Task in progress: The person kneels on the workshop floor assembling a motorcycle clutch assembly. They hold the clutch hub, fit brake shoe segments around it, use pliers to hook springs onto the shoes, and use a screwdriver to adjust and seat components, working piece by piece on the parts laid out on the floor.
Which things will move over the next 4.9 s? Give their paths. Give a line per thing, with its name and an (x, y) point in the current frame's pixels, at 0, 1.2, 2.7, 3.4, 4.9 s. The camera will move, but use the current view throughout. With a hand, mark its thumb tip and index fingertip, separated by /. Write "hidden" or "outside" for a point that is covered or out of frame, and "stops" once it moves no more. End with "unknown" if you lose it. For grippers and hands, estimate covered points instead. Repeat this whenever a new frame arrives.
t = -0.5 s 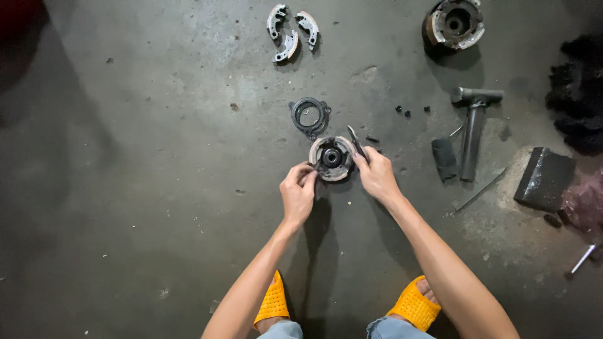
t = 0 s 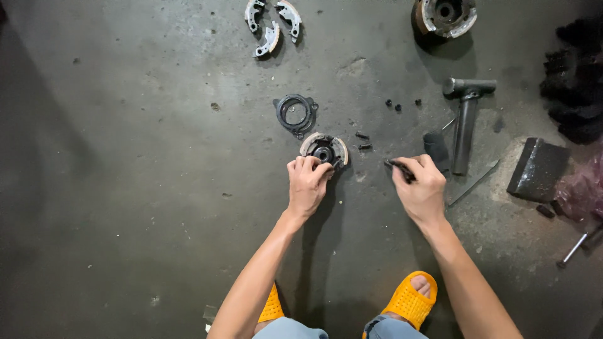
round clutch assembly with shoes: (324, 154) (336, 162) (328, 162) (335, 158) (349, 159)
dark metal pliers: (400, 168) (369, 166) (374, 172) (384, 185) (373, 169)
small black spring: (365, 147) (365, 147) (306, 175) (342, 171) hidden
left hand: (332, 174)/(331, 168) (335, 197)/(314, 172) (303, 184)/(303, 180) (335, 177)/(338, 169) (313, 175)/(307, 171)
right hand: (396, 167)/(396, 158) (358, 162)/(354, 147) (360, 172)/(362, 148) (377, 175)/(373, 182) (368, 161)/(364, 141)

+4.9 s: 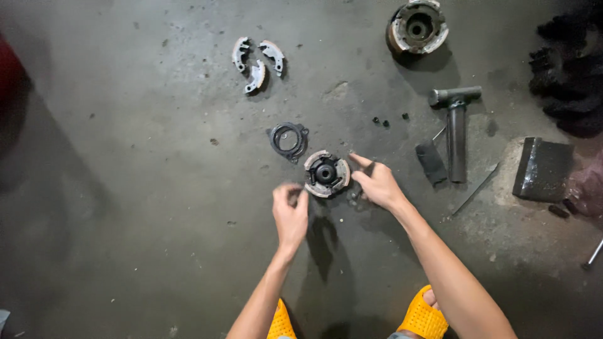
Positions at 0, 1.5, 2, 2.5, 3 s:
round clutch assembly with shoes: (326, 174) (326, 174) (337, 169) stops
dark metal pliers: (363, 181) (373, 207) (390, 188) (367, 181) (366, 173)
left hand: (304, 192)/(299, 188) (344, 215)/(345, 207) (333, 187)/(337, 178) stops
right hand: (356, 174)/(352, 155) (359, 209)/(355, 211) (377, 181)/(374, 181) (358, 171)/(358, 169) (348, 163)/(351, 160)

